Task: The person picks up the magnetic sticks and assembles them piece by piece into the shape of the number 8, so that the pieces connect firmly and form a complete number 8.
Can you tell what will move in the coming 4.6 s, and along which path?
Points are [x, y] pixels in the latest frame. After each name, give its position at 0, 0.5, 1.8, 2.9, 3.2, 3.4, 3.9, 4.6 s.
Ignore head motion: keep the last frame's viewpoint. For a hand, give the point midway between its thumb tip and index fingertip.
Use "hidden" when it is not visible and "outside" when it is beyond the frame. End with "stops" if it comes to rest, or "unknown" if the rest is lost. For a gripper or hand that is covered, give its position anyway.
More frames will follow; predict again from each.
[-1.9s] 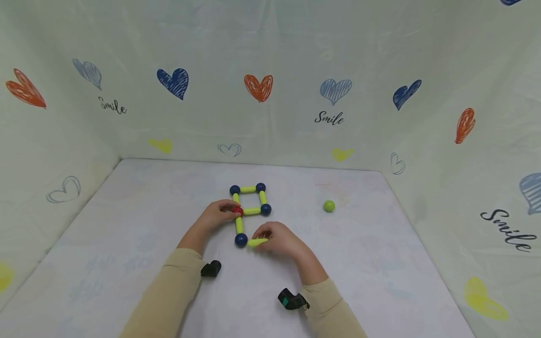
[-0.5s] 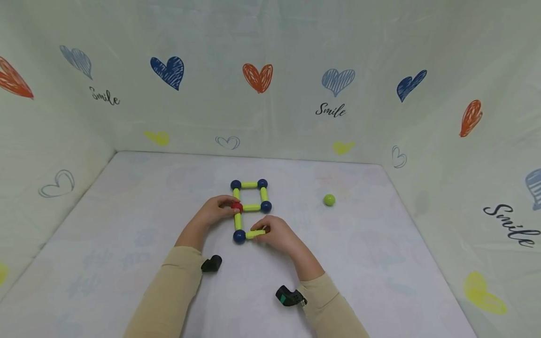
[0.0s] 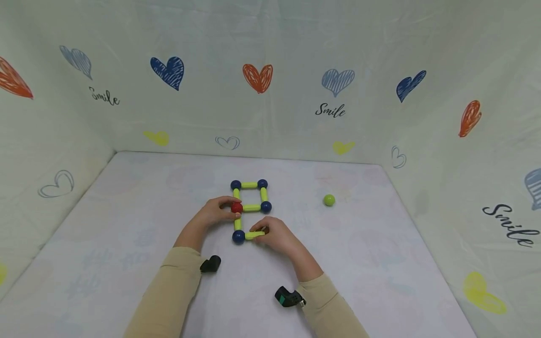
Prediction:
right hand: [248, 238] [249, 237] [296, 206] [326, 200] [328, 199] [328, 198] [326, 199] [322, 201]

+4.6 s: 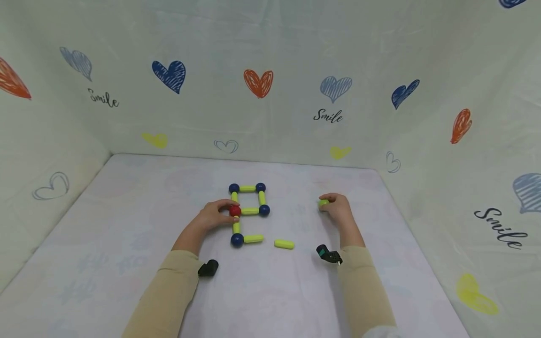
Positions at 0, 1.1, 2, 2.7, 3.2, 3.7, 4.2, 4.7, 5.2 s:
green magnetic ball: [324, 203] [300, 212] [280, 223] [271, 229] [269, 232] stops
right hand: [319, 204] [293, 213] [272, 225] [263, 232] [260, 236] [258, 239] stops

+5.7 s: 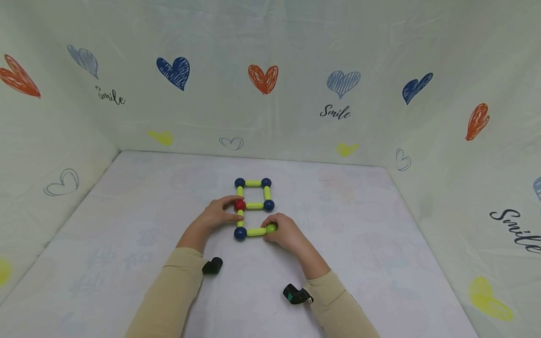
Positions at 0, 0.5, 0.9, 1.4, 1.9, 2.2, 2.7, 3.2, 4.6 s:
yellow-green magnetic stick: [288, 243] [288, 243] [288, 243] [288, 243] [288, 242] [288, 242] [286, 235] [281, 224] [271, 214]
right hand: [259, 235] [264, 235] [271, 236] [279, 241] [280, 246] [280, 246] [279, 239] [273, 227] [265, 210]

